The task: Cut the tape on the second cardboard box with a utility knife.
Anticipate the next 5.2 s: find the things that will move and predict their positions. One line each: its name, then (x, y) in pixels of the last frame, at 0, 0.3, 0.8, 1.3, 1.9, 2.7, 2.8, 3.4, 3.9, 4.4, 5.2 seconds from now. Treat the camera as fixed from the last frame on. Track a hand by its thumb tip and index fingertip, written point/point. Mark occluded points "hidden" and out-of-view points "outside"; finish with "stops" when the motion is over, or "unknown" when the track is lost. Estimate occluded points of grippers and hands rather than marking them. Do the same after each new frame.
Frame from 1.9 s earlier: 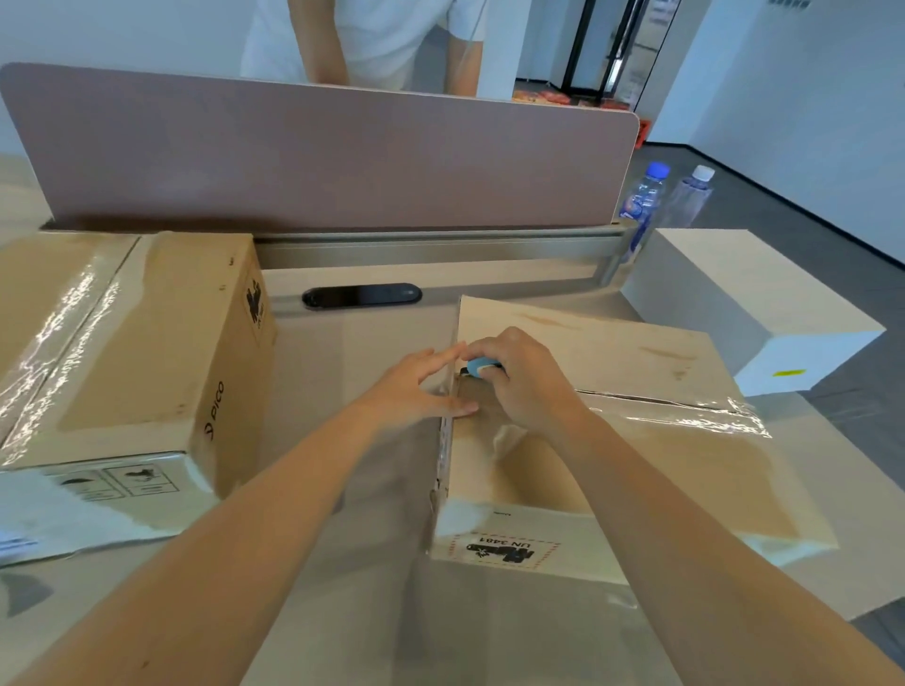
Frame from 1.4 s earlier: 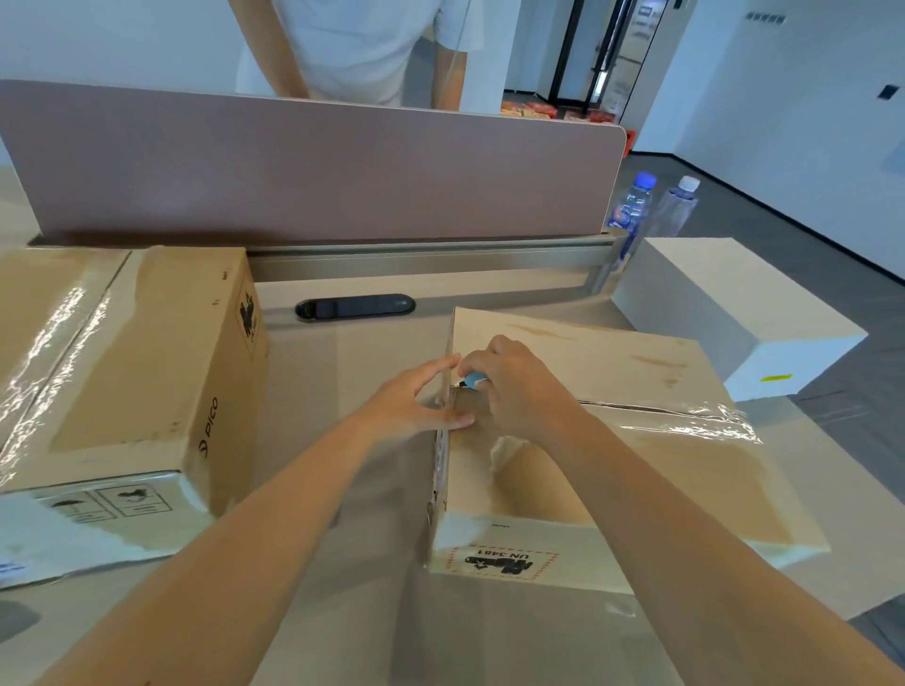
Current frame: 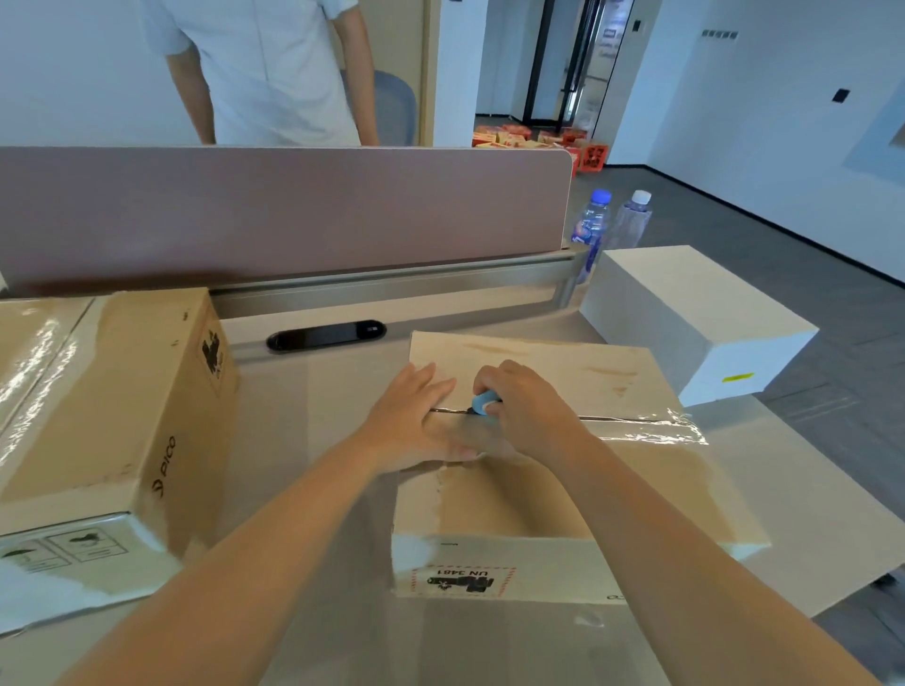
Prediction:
blue utility knife: (486, 403) (496, 404) (514, 405) (557, 406) (623, 411) (682, 414) (688, 415) (724, 409) (638, 458) (596, 380) (623, 426)
brown cardboard box: (559, 460) (558, 463) (555, 461) (543, 463) (547, 468) (556, 466) (556, 467) (553, 468) (564, 474) (524, 440) (572, 431)
left hand: (479, 446)/(456, 370) (475, 449)/(455, 372) (470, 454)/(454, 374) (522, 443)/(492, 367) (575, 450)/(537, 378) (654, 465)/(587, 383) (651, 465)/(586, 382) (639, 461)/(586, 383) (565, 477)/(528, 393) (536, 426)/(479, 380) (585, 451)/(508, 389)
right hand: (487, 401)/(475, 389) (502, 402)/(482, 388) (514, 400)/(502, 392) (561, 403)/(544, 394) (623, 412)/(607, 398) (696, 413)/(671, 401) (701, 413)/(674, 403) (712, 405)/(727, 406) (639, 446)/(644, 437) (594, 373)/(595, 368) (613, 413)/(618, 411)

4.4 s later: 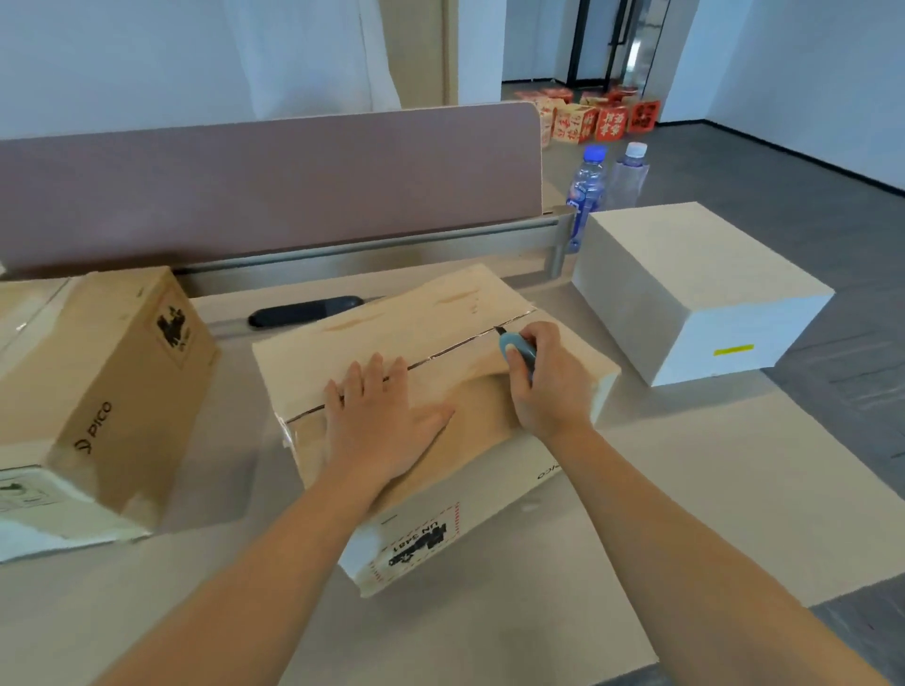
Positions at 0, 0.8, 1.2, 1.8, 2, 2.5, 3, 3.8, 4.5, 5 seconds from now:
blue utility knife: (518, 348) (510, 395) (497, 374) (576, 350) (571, 365) (558, 316) (628, 373) (616, 395) (621, 393) (617, 407)
brown cardboard box: (431, 410) (441, 403) (427, 396) (454, 386) (455, 394) (436, 404) (436, 404) (425, 390) stops
left hand: (448, 396)/(400, 350) (467, 421)/(428, 359) (452, 400)/(419, 348) (568, 390)/(518, 367) (559, 409)/(499, 349) (561, 384)/(499, 351) (572, 367)/(552, 320) (571, 382)/(567, 342) stops
right hand: (512, 341)/(520, 336) (503, 381)/(511, 379) (484, 360)/(494, 355) (569, 342)/(576, 337) (574, 354)/(564, 350) (553, 305)/(553, 299) (631, 353)/(635, 348) (617, 380)/(616, 373) (617, 374)/(610, 371) (610, 386)/(602, 382)

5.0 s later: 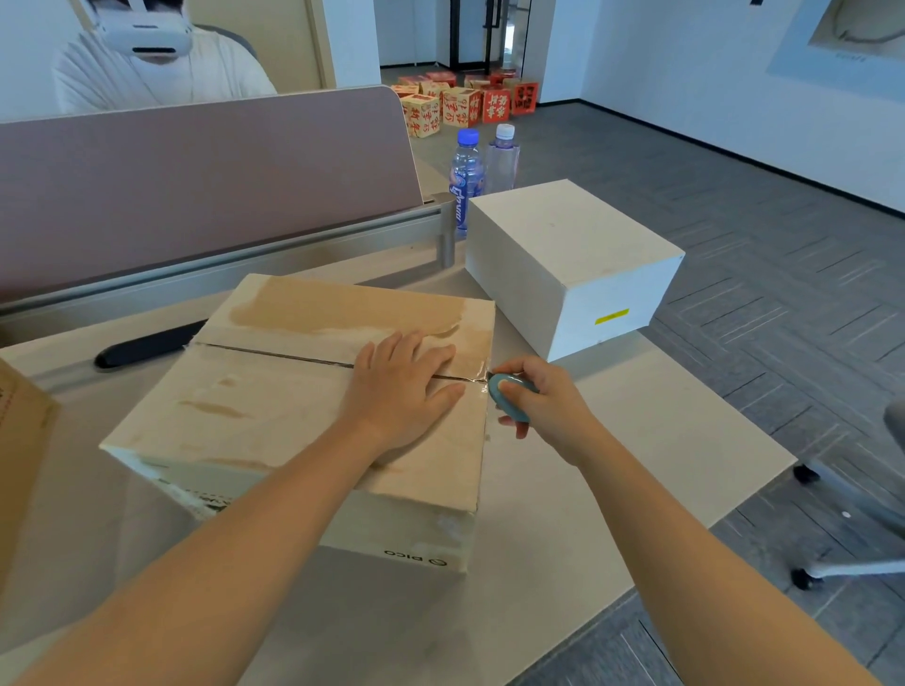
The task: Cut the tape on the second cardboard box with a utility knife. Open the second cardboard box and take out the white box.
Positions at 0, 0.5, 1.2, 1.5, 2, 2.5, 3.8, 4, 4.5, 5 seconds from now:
blue utility knife: (509, 396) (508, 422) (598, 418) (647, 453) (638, 532) stops
brown cardboard box: (322, 414) (322, 412) (318, 411) (323, 414) (323, 414) (323, 414) (326, 419) (324, 420) (308, 422) (299, 426)
left hand: (460, 376)/(451, 339) (459, 376)/(451, 339) (505, 391)/(477, 367) (612, 448)/(579, 405) (597, 564)/(561, 528) (609, 536)/(573, 495) (382, 461)/(345, 407) (389, 453)/(335, 401) (345, 461)/(300, 422) (308, 450)/(289, 467)
right hand: (498, 377)/(489, 374) (495, 405)/(488, 403) (582, 407)/(586, 401) (629, 438)/(625, 423) (628, 519)/(615, 497) (644, 489)/(627, 465) (419, 424)/(396, 381) (404, 418)/(377, 398) (369, 412)/(334, 405) (360, 420)/(312, 410)

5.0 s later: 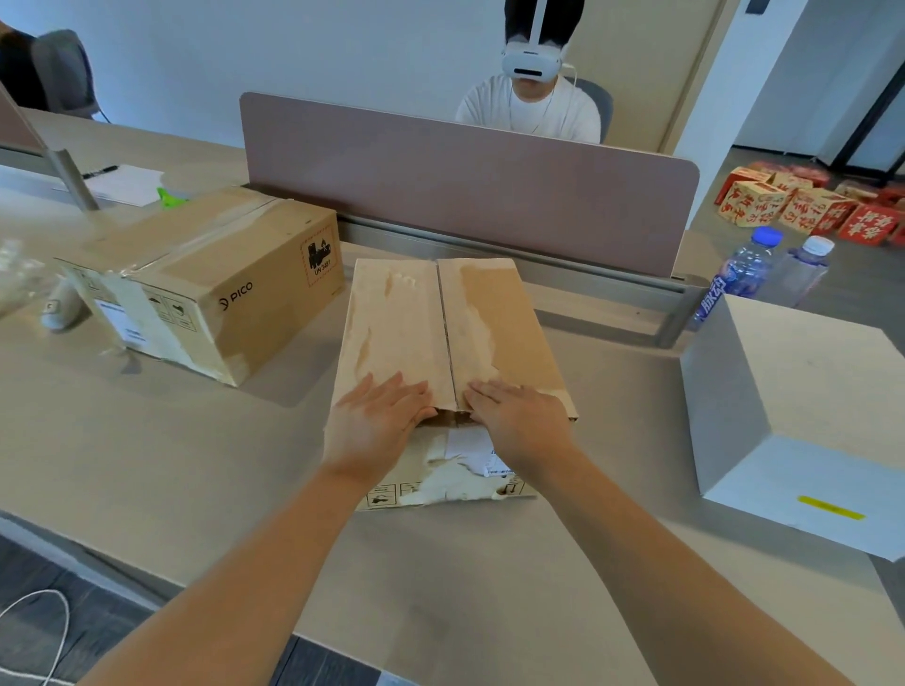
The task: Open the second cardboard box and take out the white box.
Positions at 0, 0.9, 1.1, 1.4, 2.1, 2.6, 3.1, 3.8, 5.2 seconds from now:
brown cardboard box: (447, 385) (442, 378) (437, 376) (439, 373) (440, 385) (448, 367) (448, 357) (394, 366) (436, 376)
left hand: (432, 385)/(418, 395) (402, 366)/(407, 347) (399, 348)/(407, 304) (331, 404)/(288, 316) (390, 391)/(331, 398) (370, 367)/(343, 352) (427, 345)/(421, 299) (359, 306)/(330, 330) (422, 314)/(416, 298)
right hand: (479, 397)/(456, 369) (480, 372)/(467, 360) (516, 374)/(479, 325) (539, 369)/(552, 367) (497, 391)/(544, 394) (472, 382)/(530, 393) (456, 344)/(507, 317) (456, 337)/(481, 370) (485, 319)/(509, 306)

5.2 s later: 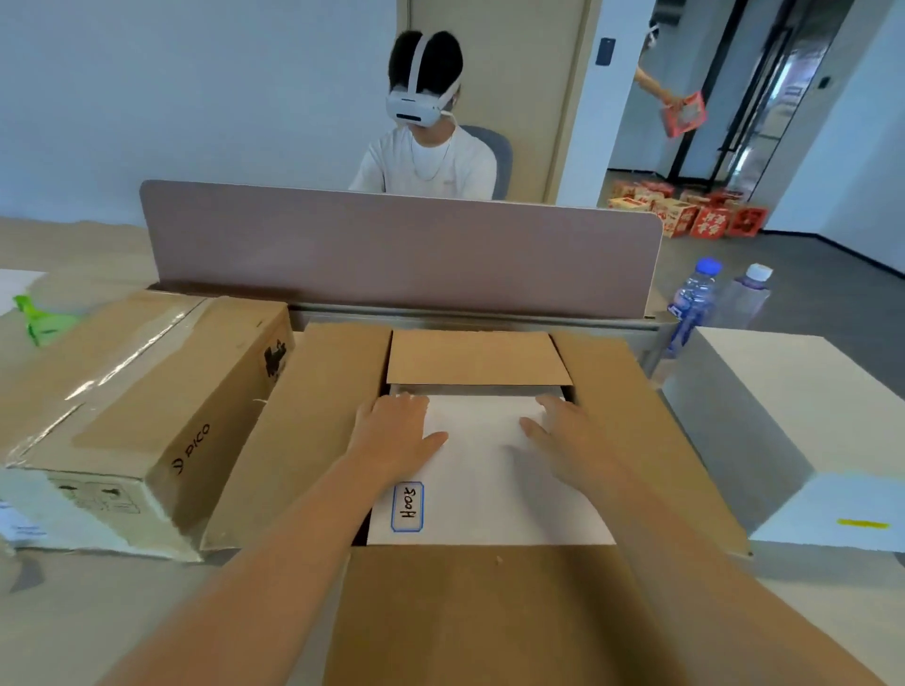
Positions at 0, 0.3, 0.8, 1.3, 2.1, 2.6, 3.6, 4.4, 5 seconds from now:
brown cardboard box: (481, 495) (481, 502) (481, 464) (473, 490) stops
white box with H005 label: (486, 467) (486, 467) (486, 467) (486, 467) (486, 467) (470, 478) (478, 465) (488, 426) (547, 301)
left hand: (445, 423)/(425, 400) (442, 374)/(431, 337) (429, 335)/(413, 290) (422, 350)/(407, 323) (448, 407)/(427, 362) (442, 436)/(392, 442) (428, 424)/(409, 415) (410, 420)/(404, 336) (474, 286)/(467, 248)
right hand: (522, 416)/(534, 392) (522, 371)/(546, 333) (511, 337)/(538, 301) (513, 356)/(537, 334) (504, 405)/(533, 378) (509, 429)/(552, 455) (549, 425)/(542, 418) (559, 406)/(583, 354) (624, 307)/(624, 274)

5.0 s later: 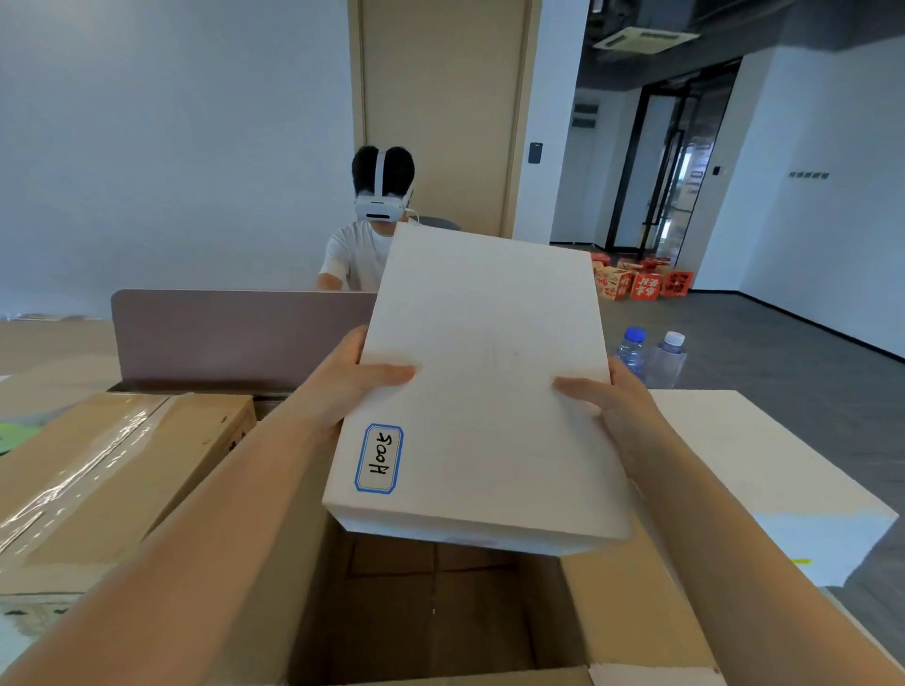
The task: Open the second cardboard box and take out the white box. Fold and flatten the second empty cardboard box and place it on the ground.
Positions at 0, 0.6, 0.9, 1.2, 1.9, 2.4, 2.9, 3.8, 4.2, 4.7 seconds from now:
brown cardboard box: (438, 580) (438, 580) (438, 580) (438, 580) (438, 580) (438, 580) (438, 580) (438, 580) (438, 580) (444, 552)
white box with H005 label: (484, 389) (736, 396) (813, 446) (799, 446) (832, 449) (818, 445) (811, 422) (783, 406) stops
left hand: (422, 382)/(418, 344) (713, 380)/(688, 344) (794, 418)/(761, 395) (760, 408)/(747, 396) (857, 473)/(796, 409) (795, 468)/(750, 430) (846, 442)/(748, 431) (759, 497)/(715, 466) (574, 638)/(532, 551) outside
right hand: (549, 387)/(548, 359) (839, 380)/(832, 356) outside (887, 412)/(884, 405) outside outside outside/(864, 455) (842, 490)/(839, 480) (660, 572)/(653, 539) outside/(525, 684)

